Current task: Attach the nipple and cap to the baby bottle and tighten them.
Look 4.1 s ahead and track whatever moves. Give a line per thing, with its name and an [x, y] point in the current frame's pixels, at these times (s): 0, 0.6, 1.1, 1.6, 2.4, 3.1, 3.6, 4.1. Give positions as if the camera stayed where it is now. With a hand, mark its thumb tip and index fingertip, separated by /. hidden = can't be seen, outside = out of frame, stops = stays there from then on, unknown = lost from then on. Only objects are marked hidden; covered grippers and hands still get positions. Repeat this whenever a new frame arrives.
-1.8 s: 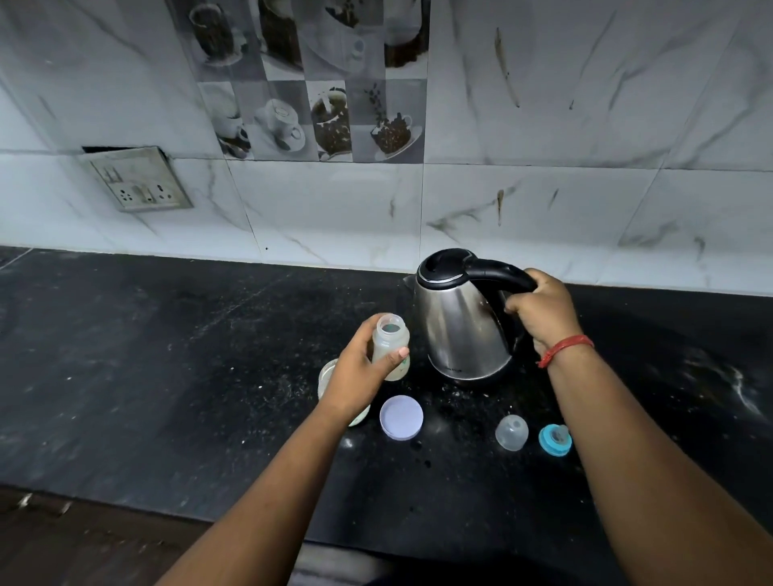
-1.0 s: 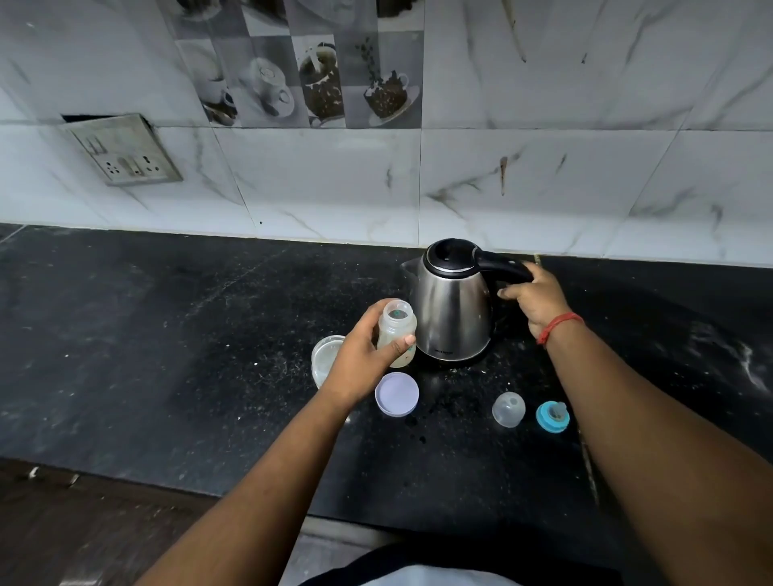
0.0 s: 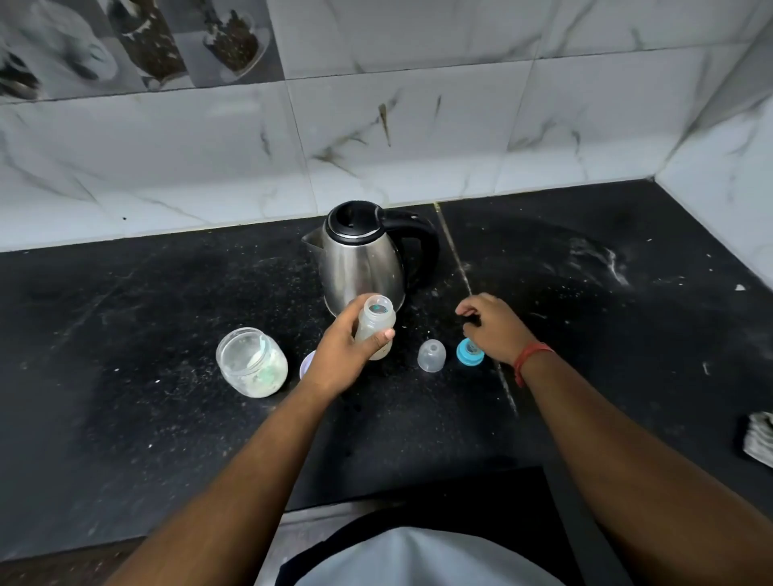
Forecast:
clear baby bottle: [376, 326] [387, 337] [368, 326] [332, 320] [321, 315] [327, 316] [324, 312] [334, 314]
bottle nipple with blue ring: [470, 352] [470, 352] [419, 280] [327, 287] [313, 286] [318, 287] [311, 284] [324, 282]
left hand: [394, 331]/[388, 298] [401, 342]/[395, 310] [383, 327]/[374, 294] [348, 320]/[333, 284] [338, 314]/[323, 279] [343, 316]/[329, 280] [340, 310]/[325, 275] [349, 308]/[335, 274]
right hand: [471, 329]/[458, 315] [473, 368]/[474, 322] [418, 299]/[418, 272] [339, 307]/[325, 272] [322, 305]/[316, 264] [329, 307]/[322, 270] [329, 297]/[345, 274] [321, 306]/[326, 255]

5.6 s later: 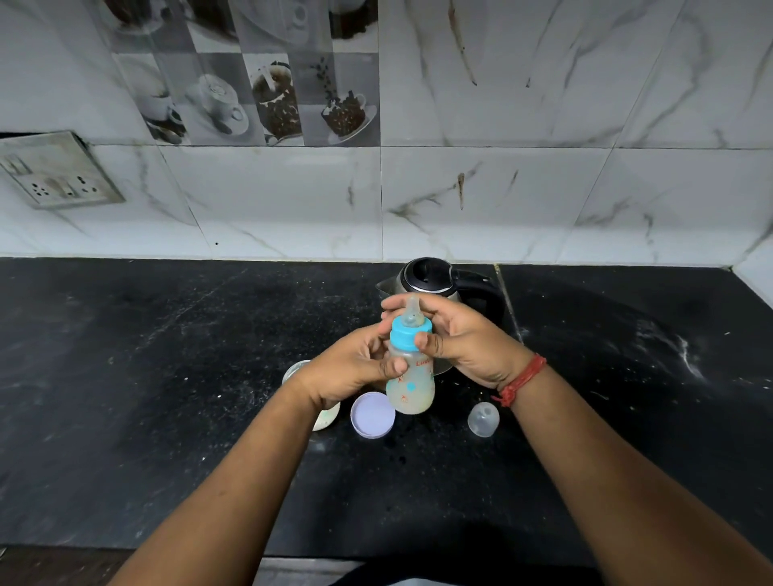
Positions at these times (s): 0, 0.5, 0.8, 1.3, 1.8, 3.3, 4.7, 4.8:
clear baby bottle: [411, 376] [397, 335] [401, 330] [405, 359] [406, 342] [432, 408] stops
bottle nipple with blue ring: [412, 329] [409, 308] [411, 304] [411, 319] [417, 311] [434, 390] [431, 396] [431, 396]
clear dome bottle cap: [483, 419] [483, 419] [483, 419] [483, 419] [483, 419] [483, 421] [434, 384] [432, 384]
left hand: [420, 362]/[424, 330] [413, 343]/[404, 300] [413, 331]/[407, 292] [415, 355]/[418, 327] [427, 345]/[415, 296] [436, 423]/[423, 379] [443, 418]/[436, 391] [444, 418]/[435, 392]
right hand: [406, 338]/[387, 304] [398, 323]/[402, 289] [396, 316]/[407, 283] [415, 331]/[402, 288] [410, 329]/[420, 287] [476, 402]/[476, 371] [436, 395]/[429, 369] [435, 401]/[426, 370]

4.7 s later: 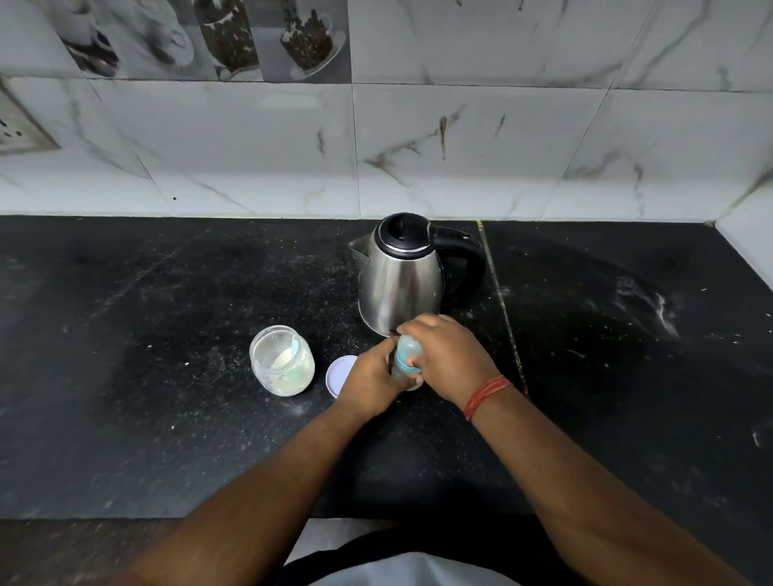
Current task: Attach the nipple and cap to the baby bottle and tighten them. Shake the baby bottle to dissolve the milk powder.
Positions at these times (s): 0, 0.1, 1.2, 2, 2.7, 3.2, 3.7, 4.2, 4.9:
clear baby bottle: [407, 373] [406, 373] [416, 339] [480, 302] [486, 290] [459, 320] [486, 289] [487, 282] [472, 299]
bottle nipple with blue ring: [408, 359] [408, 359] [438, 317] [533, 271] [538, 267] [501, 279] [543, 264] [544, 257] [522, 260]
clear dome bottle cap: [409, 349] [408, 349] [451, 305] [564, 269] [575, 268] [533, 273] [588, 267] [591, 262] [561, 257]
left hand: [420, 381]/[413, 354] [421, 381]/[413, 355] [431, 358]/[418, 321] [392, 332]/[364, 264] [382, 309]/[342, 243] [365, 299]/[323, 230] [370, 300]/[329, 233] stops
right hand: [413, 359]/[405, 332] [411, 365]/[402, 333] [414, 339]/[451, 279] [500, 280]/[549, 245] [502, 265]/[552, 238] [482, 280]/[535, 242] [504, 265]/[569, 233] [507, 257]/[568, 229] [495, 264]/[558, 224]

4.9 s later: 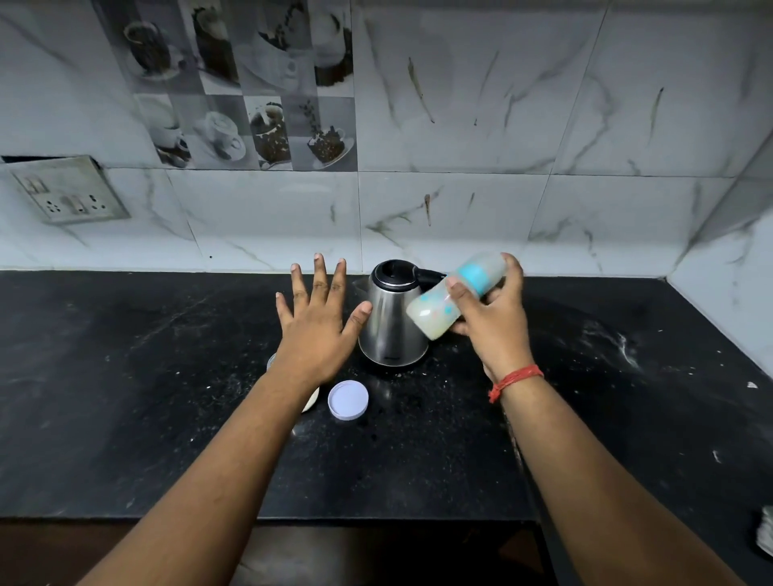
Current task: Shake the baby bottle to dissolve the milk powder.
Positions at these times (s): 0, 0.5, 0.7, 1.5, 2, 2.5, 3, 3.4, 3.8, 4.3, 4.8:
clear baby bottle: [441, 308] [451, 289] [457, 281] [455, 278] [441, 284] [438, 284] [450, 275] [451, 271] [460, 264] [444, 284] [459, 266]
bottle nipple with blue ring: [473, 278] [489, 260] [497, 256] [492, 253] [470, 257] [467, 256] [483, 252] [485, 247] [495, 243] [469, 253] [494, 245]
clear dome bottle cap: [489, 266] [506, 247] [517, 245] [509, 242] [484, 242] [480, 243] [498, 240] [499, 237] [510, 232] [480, 238] [508, 236]
left hand: [365, 303]/[339, 260] [366, 297]/[342, 254] [367, 297]/[342, 255] [375, 293]/[352, 251] [380, 292]/[358, 252] [383, 284]/[360, 246] [385, 287]/[364, 248] [382, 282]/[360, 243] stops
right hand: [453, 279]/[498, 254] [465, 258]/[504, 238] [471, 254]/[513, 237] [469, 248]/[508, 235] [452, 253]/[488, 234] [449, 251]/[481, 234] [462, 248]/[495, 233] [460, 245]/[495, 230] [469, 241]/[502, 226] [458, 246]/[489, 227] [469, 243]/[498, 230]

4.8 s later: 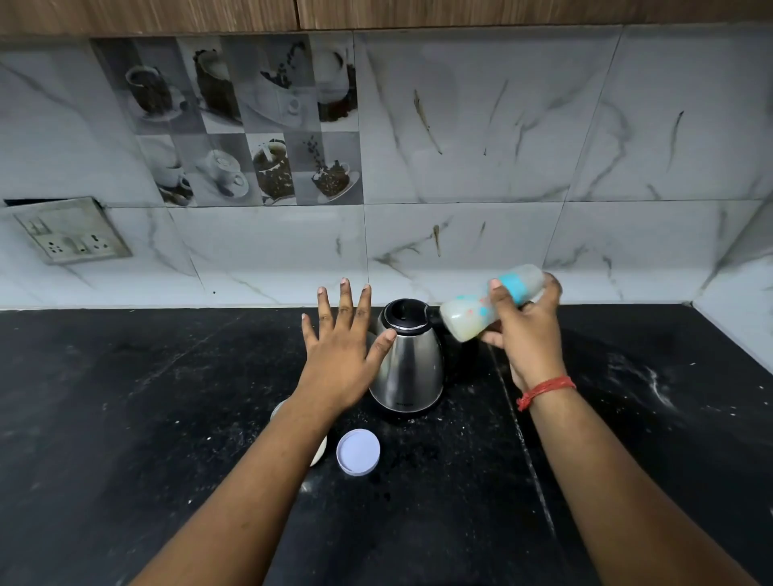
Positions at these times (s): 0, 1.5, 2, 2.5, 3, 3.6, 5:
clear baby bottle: [476, 312] [461, 320] [460, 325] [458, 341] [464, 324] [459, 330] [444, 336]
bottle nipple with blue ring: [513, 289] [491, 288] [485, 290] [477, 301] [494, 293] [487, 297] [463, 293]
clear dome bottle cap: [529, 279] [505, 272] [497, 273] [486, 282] [507, 278] [501, 281] [472, 274]
left hand: [391, 331]/[367, 285] [387, 332]/[364, 285] [385, 334]/[361, 287] [389, 334]/[364, 288] [388, 333]/[366, 286] [390, 330]/[367, 284] [384, 316]/[361, 271]
right hand: [487, 288]/[518, 272] [474, 289]/[504, 265] [468, 295]/[495, 265] [463, 302]/[489, 268] [468, 305]/[494, 275] [466, 305]/[492, 275] [451, 300]/[476, 260]

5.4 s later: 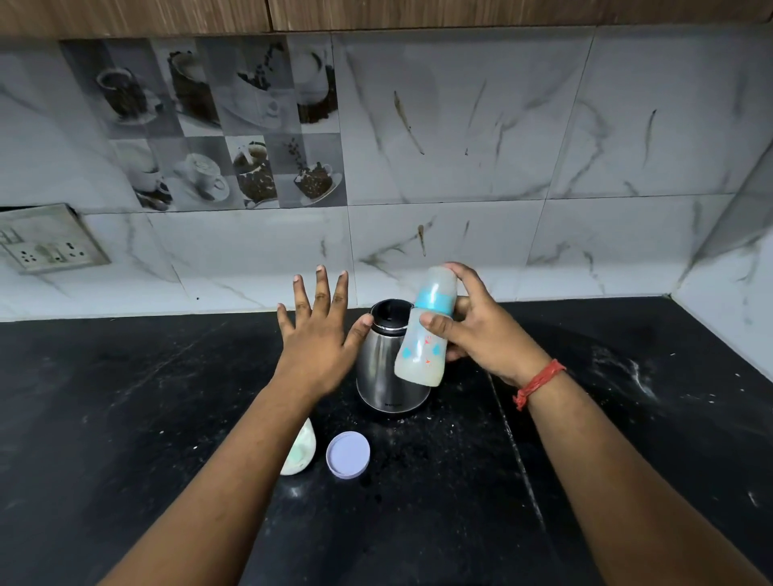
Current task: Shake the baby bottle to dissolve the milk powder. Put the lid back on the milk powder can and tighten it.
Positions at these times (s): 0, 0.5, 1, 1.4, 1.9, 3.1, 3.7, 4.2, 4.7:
clear baby bottle: [424, 349] [431, 329] [440, 310] [431, 327] [442, 315] [438, 364] [451, 429] [451, 439] [459, 412]
bottle nipple with blue ring: [435, 303] [453, 286] [471, 275] [452, 288] [472, 279] [459, 328] [458, 412] [455, 428] hidden
clear dome bottle cap: [440, 283] [462, 266] [485, 258] [461, 270] [485, 263] [467, 311] [462, 398] [457, 416] hidden
left hand: [366, 315]/[342, 271] [367, 315]/[341, 272] [371, 318]/[344, 274] [371, 316]/[345, 272] [372, 316]/[347, 271] [392, 364]/[370, 321] [414, 428]/[394, 385] [415, 436]/[395, 392] [347, 407]/[323, 365]
right hand: [426, 308]/[447, 264] [438, 295]/[464, 256] [447, 286]/[477, 253] [437, 293]/[466, 257] [451, 285]/[481, 256] [444, 336]/[466, 304] [440, 426]/[466, 379] [436, 452]/[460, 392] [378, 399]/[383, 359]

